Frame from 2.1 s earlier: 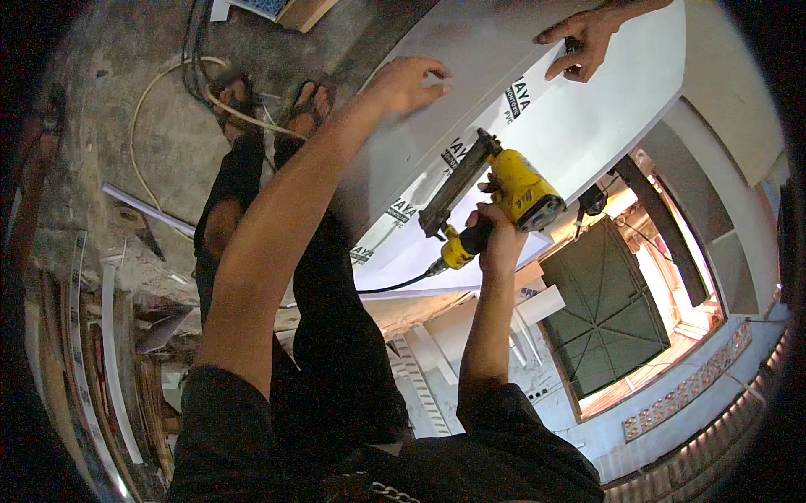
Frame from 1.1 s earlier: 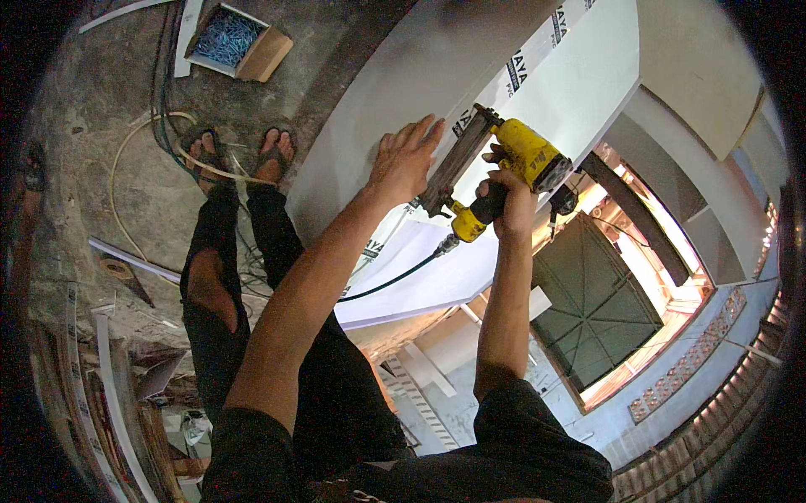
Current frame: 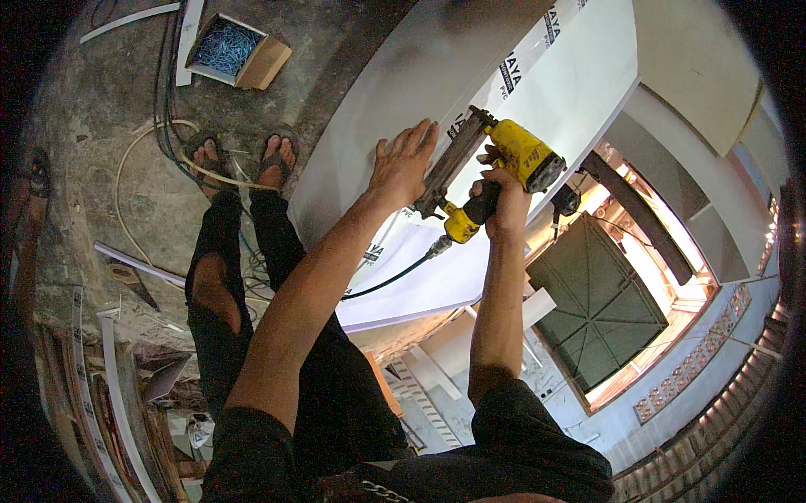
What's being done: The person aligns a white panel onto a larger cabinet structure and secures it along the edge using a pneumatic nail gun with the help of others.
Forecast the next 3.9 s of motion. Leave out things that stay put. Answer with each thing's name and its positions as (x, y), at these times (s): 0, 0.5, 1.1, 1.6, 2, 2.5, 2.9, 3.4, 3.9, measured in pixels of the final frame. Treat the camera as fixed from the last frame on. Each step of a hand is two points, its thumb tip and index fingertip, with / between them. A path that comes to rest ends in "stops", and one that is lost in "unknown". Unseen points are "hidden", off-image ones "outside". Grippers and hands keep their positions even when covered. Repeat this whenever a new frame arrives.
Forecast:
yellow pneumatic nail gun: (496, 163) (495, 165) (503, 150) (499, 153) (499, 153) (500, 150) stops
left hand: (423, 167)/(433, 126) (419, 167)/(431, 125) (409, 168)/(403, 131) (404, 171)/(408, 138) (406, 174)/(410, 138) (402, 176)/(404, 144) (386, 204)/(386, 175) (380, 211)/(379, 182) (378, 208)/(377, 180)
right hand: (489, 173)/(493, 150) (487, 172)/(489, 154) (496, 159)/(498, 139) (495, 157)/(495, 138) (494, 157)/(493, 138) (501, 150)/(500, 133) (507, 141)/(506, 126) (504, 145)/(502, 125) (500, 144)/(499, 128)

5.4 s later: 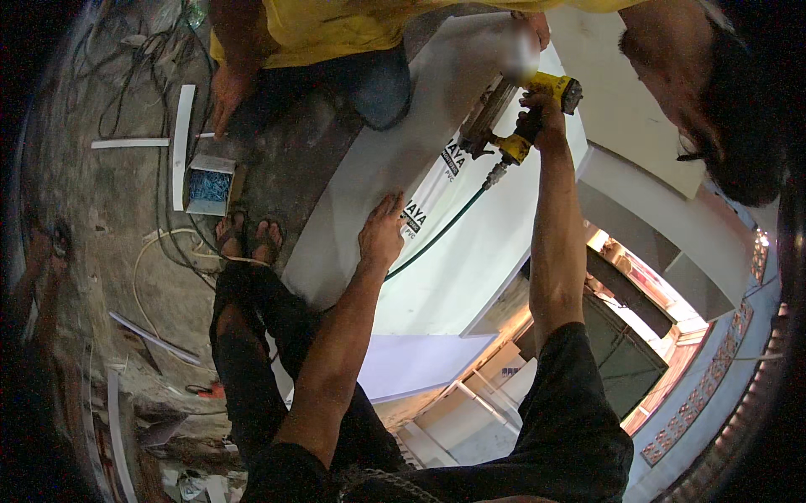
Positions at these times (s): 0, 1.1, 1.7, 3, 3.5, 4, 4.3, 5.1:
yellow pneumatic nail gun: (525, 109) (533, 120) (544, 119) (523, 102) (529, 102) (530, 100) (521, 106) (523, 106)
left hand: (401, 221)/(399, 193) (388, 247)/(388, 225) (384, 257)/(378, 238) (374, 263)/(366, 246) (377, 270)/(368, 253) (374, 270)/(365, 254) (373, 271)/(366, 258) (377, 268)/(374, 245)

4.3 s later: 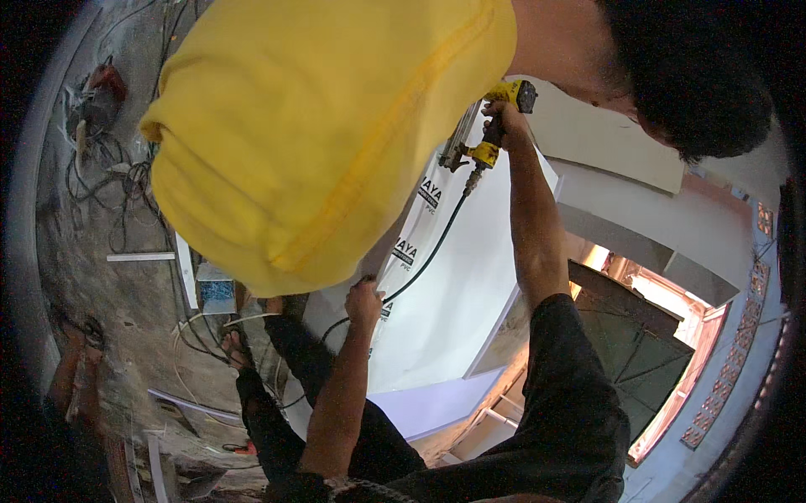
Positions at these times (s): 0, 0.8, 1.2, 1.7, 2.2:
yellow pneumatic nail gun: (491, 118) (494, 119) (496, 119) (494, 112) (506, 212)
left hand: (384, 294)/(376, 283) (388, 293)/(382, 272) (387, 296)/(382, 275) (388, 294)/(383, 273) (338, 313)/(335, 305)
right hand: (492, 107)/(491, 102) (496, 104)/(495, 101) (493, 106)/(493, 104) (494, 101)/(491, 97) (506, 202)/(504, 191)

